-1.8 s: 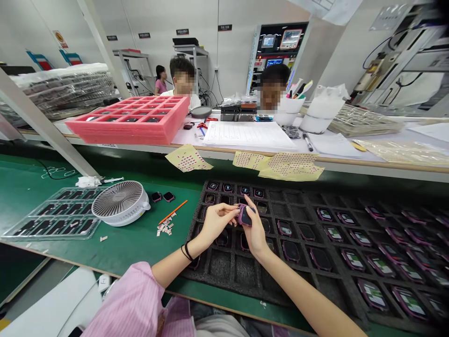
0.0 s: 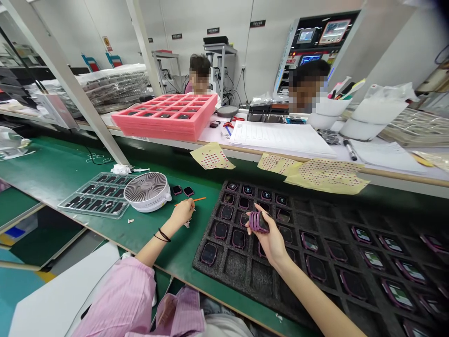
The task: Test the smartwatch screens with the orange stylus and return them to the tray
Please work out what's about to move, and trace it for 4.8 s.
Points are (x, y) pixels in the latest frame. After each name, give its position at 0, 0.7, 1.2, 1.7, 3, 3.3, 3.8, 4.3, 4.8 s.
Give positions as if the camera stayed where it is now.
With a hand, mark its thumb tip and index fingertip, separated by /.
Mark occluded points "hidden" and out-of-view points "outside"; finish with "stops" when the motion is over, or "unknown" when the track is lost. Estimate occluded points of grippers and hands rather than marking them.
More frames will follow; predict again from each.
stack of purple smartwatches: (258, 222) (268, 215) (284, 212) (283, 211) hidden hidden (286, 217) (285, 220) (285, 221)
left hand: (191, 210)/(194, 208) (270, 206)/(268, 203) (287, 205)/(283, 201) (283, 206)/(284, 203) (280, 221)/(297, 207) (273, 217)/(291, 203) (294, 229)/(299, 210) (294, 234)/(299, 214) (288, 231)/(294, 217)
right hand: (263, 211)/(255, 204) (275, 209)/(271, 200) (292, 208)/(290, 197) (291, 209)/(291, 197) (282, 208)/(283, 196) (278, 209)/(281, 198) (288, 216)/(283, 210) (292, 201)/(280, 207) (287, 205)/(277, 207)

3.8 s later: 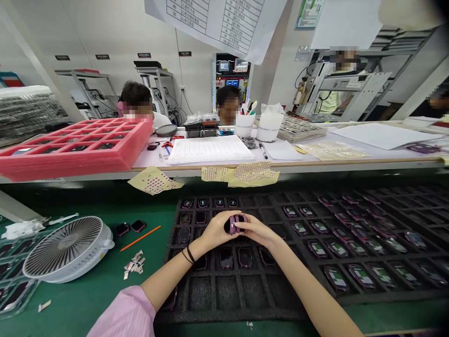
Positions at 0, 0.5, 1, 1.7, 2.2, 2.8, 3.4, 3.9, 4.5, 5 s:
stack of purple smartwatches: (234, 225) (235, 227) (236, 228) (233, 227) (232, 224) (233, 228) (243, 219) (240, 220) stops
left hand: (242, 234)/(242, 214) (244, 239)/(243, 217) (240, 236)/(241, 221) (241, 238)/(240, 218) (242, 236)/(239, 216) (241, 240)/(242, 221) (220, 206)/(222, 208) (221, 215)/(227, 211) (220, 215)/(225, 210) (219, 214)/(223, 209)
right hand: (235, 224)/(231, 218) (237, 207)/(230, 216) (233, 213)/(227, 217) (234, 214)/(230, 214) (234, 220)/(230, 211) (231, 228)/(230, 225) (238, 216)/(238, 212) (235, 219)/(235, 214) stops

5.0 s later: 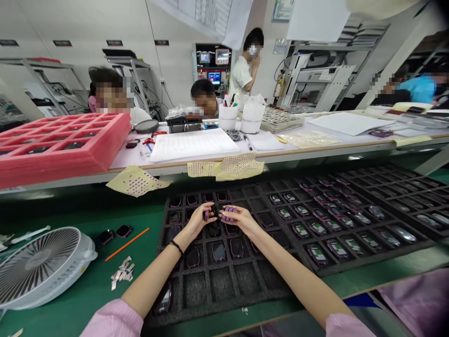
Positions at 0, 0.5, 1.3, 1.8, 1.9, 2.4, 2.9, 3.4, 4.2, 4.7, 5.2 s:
stack of purple smartwatches: (229, 215) (230, 214) (231, 214) (232, 214) (231, 215) (232, 213) (232, 215) (238, 203) (254, 195) (252, 196) (246, 197)
purple smartwatch: (207, 214) (208, 214) (209, 217) (208, 215) (208, 218) (207, 215) (208, 215) (206, 213) (237, 186) hidden hidden
left hand: (209, 209)/(213, 204) (208, 209)/(213, 203) (209, 210)/(213, 204) (210, 210)/(214, 204) (209, 210)/(213, 205) (210, 210)/(213, 204) (209, 209)/(212, 204) (208, 208)/(211, 204) (240, 190)/(243, 181) (252, 202)/(255, 190) (250, 203)/(247, 192)
right hand: (224, 214)/(224, 208) (225, 214)/(224, 208) (226, 212)/(225, 205) (226, 212)/(226, 206) (226, 213)/(226, 206) (226, 212)/(226, 207) (225, 213)/(224, 206) (233, 203)/(233, 194) (250, 193)/(248, 188) (252, 189)/(250, 190) (249, 189)/(245, 195)

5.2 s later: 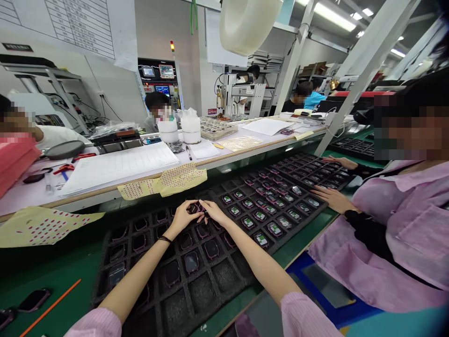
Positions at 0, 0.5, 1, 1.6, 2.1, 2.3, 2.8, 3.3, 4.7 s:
stack of purple smartwatches: hidden hidden hidden hidden (181, 222) (162, 223) (157, 229) (168, 236) (163, 231)
left hand: (202, 213)/(199, 202) (198, 218)/(198, 208) (204, 199)/(205, 193) (187, 217)/(191, 213) (179, 232)/(185, 220) (165, 232)/(170, 220) (167, 235)/(168, 222) (168, 230)/(173, 225) (162, 241)/(171, 229)
right hand: (198, 200)/(196, 207) (205, 199)/(204, 197) (211, 199)/(205, 194) (199, 213)/(199, 202) (198, 209)/(193, 194) (191, 219)/(185, 204) (181, 234)/(172, 223) (176, 239)/(165, 234) (182, 228)/(177, 218)

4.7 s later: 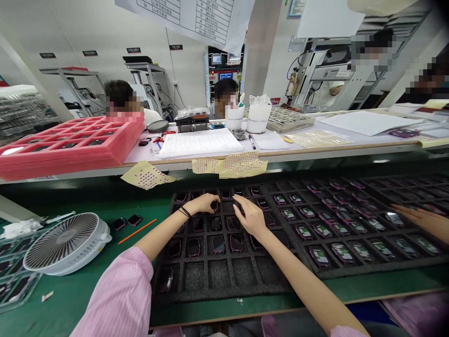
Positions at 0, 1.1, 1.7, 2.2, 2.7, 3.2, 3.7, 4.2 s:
stack of purple smartwatches: (215, 205) (195, 208) (180, 209) (181, 211) (196, 225) (194, 238) stops
left hand: (212, 212)/(221, 206) (194, 215)/(201, 208) (176, 217)/(185, 207) (177, 217)/(188, 204) (197, 233)/(201, 216) (138, 256)/(132, 241) (154, 243)/(149, 233) (148, 240)/(147, 242)
right hand: (235, 207)/(232, 197) (233, 213)/(226, 211) (231, 216)/(226, 213) (229, 218)/(222, 216) (190, 224)/(189, 214) (188, 228)/(187, 224) (190, 230)/(189, 225) (192, 231)/(188, 225)

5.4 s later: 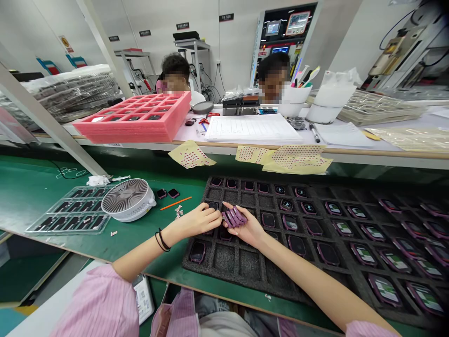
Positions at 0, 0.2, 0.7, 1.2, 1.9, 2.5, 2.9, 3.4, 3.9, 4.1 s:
stack of purple smartwatches: (234, 217) (234, 218) (232, 224) (226, 235) (232, 224) (245, 231) (246, 236) (248, 236) (244, 240) (238, 234)
left hand: (214, 221)/(219, 221) (217, 222)/(221, 223) (220, 230)/(222, 232) (219, 240)/(217, 233) (181, 209)/(180, 210) (213, 211)/(216, 206) (236, 223)/(238, 217) (233, 227)/(243, 218) (231, 239)/(243, 229) (222, 236)/(229, 218)
right hand: (235, 207)/(224, 203) (234, 207)/(224, 203) (230, 213)/(219, 206) (223, 225)/(214, 226) (231, 214)/(224, 206) (250, 224)/(254, 207) (251, 234)/(261, 214) (251, 232)/(265, 214) (246, 236)/(259, 216) (241, 230)/(252, 211)

